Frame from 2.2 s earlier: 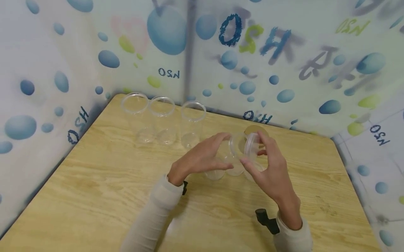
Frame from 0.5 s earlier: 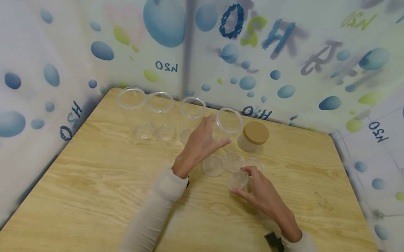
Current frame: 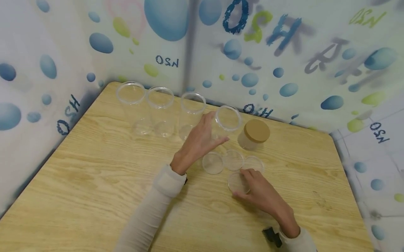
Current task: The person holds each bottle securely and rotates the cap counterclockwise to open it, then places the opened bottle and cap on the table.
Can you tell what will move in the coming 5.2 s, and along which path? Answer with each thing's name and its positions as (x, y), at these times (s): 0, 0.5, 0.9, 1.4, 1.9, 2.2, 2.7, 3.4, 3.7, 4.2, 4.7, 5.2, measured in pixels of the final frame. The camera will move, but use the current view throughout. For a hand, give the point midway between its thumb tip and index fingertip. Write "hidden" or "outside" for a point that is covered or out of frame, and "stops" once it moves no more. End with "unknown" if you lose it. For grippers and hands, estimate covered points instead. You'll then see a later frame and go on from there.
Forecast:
tall clear plastic bottle: (222, 134) (217, 129) (212, 128) (209, 128) stops
tall clear plastic bottle: (190, 118) (186, 116) (184, 117) (183, 121) stops
short clear jar: (252, 140) (252, 140) (252, 140) (252, 140) (252, 140) (252, 140) (252, 140) (252, 133) (248, 136) (242, 148) stops
gold screw lid: (257, 130) (257, 130) (257, 130) (257, 130) (257, 130) (257, 130) (258, 130) (262, 126) (259, 128) (255, 144) stops
left hand: (218, 125) (214, 121) (211, 124) (205, 136) (233, 142) (249, 138) (246, 132) (253, 129) (250, 131) (247, 146) stops
right hand: (233, 182) (233, 184) (233, 184) (233, 184) (233, 184) (234, 184) (232, 184) (231, 184) (232, 184) (233, 184) (233, 183) (261, 156)

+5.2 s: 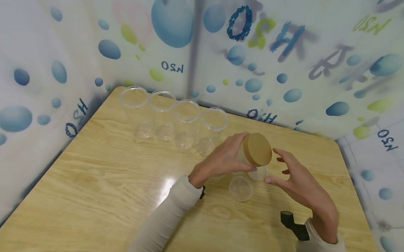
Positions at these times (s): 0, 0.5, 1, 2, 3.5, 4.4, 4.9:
right hand: (264, 161) (253, 148) (249, 147) (253, 151) (252, 152) (255, 148) (254, 147)

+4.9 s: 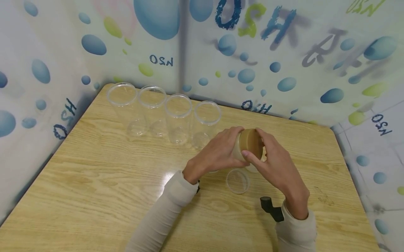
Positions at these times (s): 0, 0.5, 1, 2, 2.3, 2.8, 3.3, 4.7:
gold screw lid: (251, 145) (251, 145) (251, 145) (252, 146) (252, 146) (251, 146) (252, 146) (265, 145)
right hand: (247, 140) (246, 141) (246, 142) (247, 141) (247, 142) (247, 143) (247, 141) (260, 143)

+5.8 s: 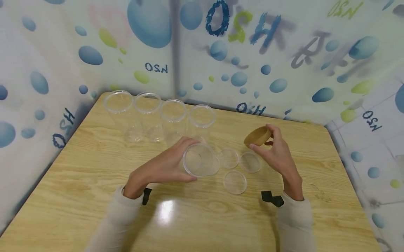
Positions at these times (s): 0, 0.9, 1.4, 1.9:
short clear jar: (197, 161) (176, 159) stops
gold screw lid: (258, 137) (245, 142) (243, 143) (241, 142)
left hand: (195, 161) (169, 155) stops
right hand: (256, 135) (246, 141) stops

